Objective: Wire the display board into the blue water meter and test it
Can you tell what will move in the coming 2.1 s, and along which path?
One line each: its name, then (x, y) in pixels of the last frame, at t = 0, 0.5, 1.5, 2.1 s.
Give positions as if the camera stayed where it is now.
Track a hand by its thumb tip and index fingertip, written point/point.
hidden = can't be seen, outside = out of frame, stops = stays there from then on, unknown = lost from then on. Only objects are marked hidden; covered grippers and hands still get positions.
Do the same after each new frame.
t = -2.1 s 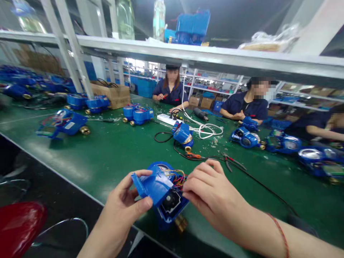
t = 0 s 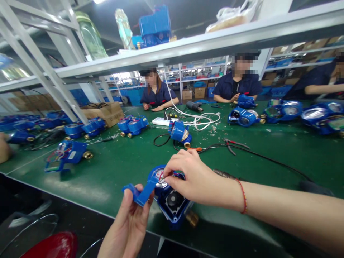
blue plastic display board cover: (142, 192) (149, 199) (150, 199) (153, 191)
left hand: (134, 193)/(140, 187) (147, 205)/(142, 195) (162, 207)/(141, 195) (163, 195)/(146, 183)
right hand: (165, 179)/(165, 182) (169, 194)/(177, 200) (167, 201)/(178, 194) (166, 186)/(167, 184)

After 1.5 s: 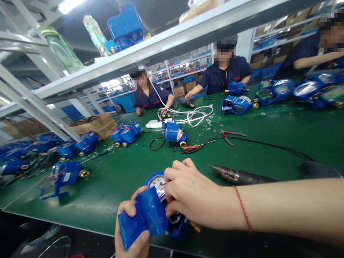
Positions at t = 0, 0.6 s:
blue plastic display board cover: (143, 217) (146, 207)
left hand: (156, 224)/(134, 214) (156, 210)/(138, 199)
right hand: (163, 214)/(175, 204) (160, 197)/(162, 195)

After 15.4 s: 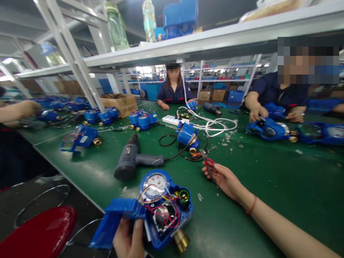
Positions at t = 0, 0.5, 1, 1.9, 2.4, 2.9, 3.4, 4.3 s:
blue plastic display board cover: hidden hidden (113, 212) (118, 205) (125, 212) (132, 216) (139, 219) (138, 209)
red-handled wire cutters: (209, 166) (203, 161) (211, 163) (190, 178) (176, 199) (178, 202) (179, 202) (178, 199)
right hand: (209, 163)/(202, 163) (205, 160)/(201, 165) (208, 166)/(204, 163) (188, 195)/(183, 169) (191, 193)/(172, 180) (194, 192)/(174, 184) (193, 191)/(177, 186) (185, 196)/(172, 190)

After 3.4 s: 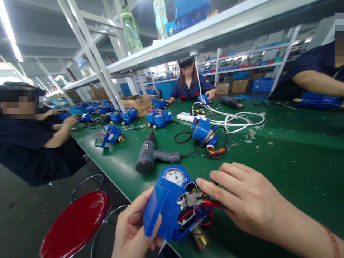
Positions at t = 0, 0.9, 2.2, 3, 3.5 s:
blue plastic display board cover: (163, 209) (161, 200) (151, 192) (162, 207) (159, 207)
red-handled wire cutters: (201, 199) (200, 196) (228, 174) (207, 195) (206, 219)
left hand: (165, 207)/(159, 189) (160, 196)/(158, 187) (166, 205)/(152, 173) (177, 214)/(147, 180) (183, 212)/(151, 185)
right hand: (217, 190)/(199, 182) (207, 193)/(193, 187) (230, 179)/(213, 165) (224, 197)/(204, 173) (235, 226)/(202, 194)

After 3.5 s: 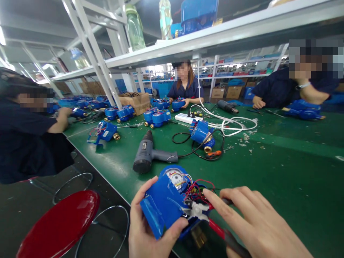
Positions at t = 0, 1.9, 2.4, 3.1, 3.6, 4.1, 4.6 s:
blue plastic display board cover: (162, 206) hidden hidden (170, 214) (171, 215) (173, 213) (168, 210)
red-handled wire cutters: (208, 217) (206, 207) (205, 208) (210, 205) (204, 215) (202, 213) (211, 211)
right hand: (235, 224)/(205, 193) (216, 208)/(200, 194) (219, 211)/(201, 192) (223, 208)/(202, 187) (219, 217)/(201, 192) (220, 218)/(201, 200) (225, 214)/(202, 196)

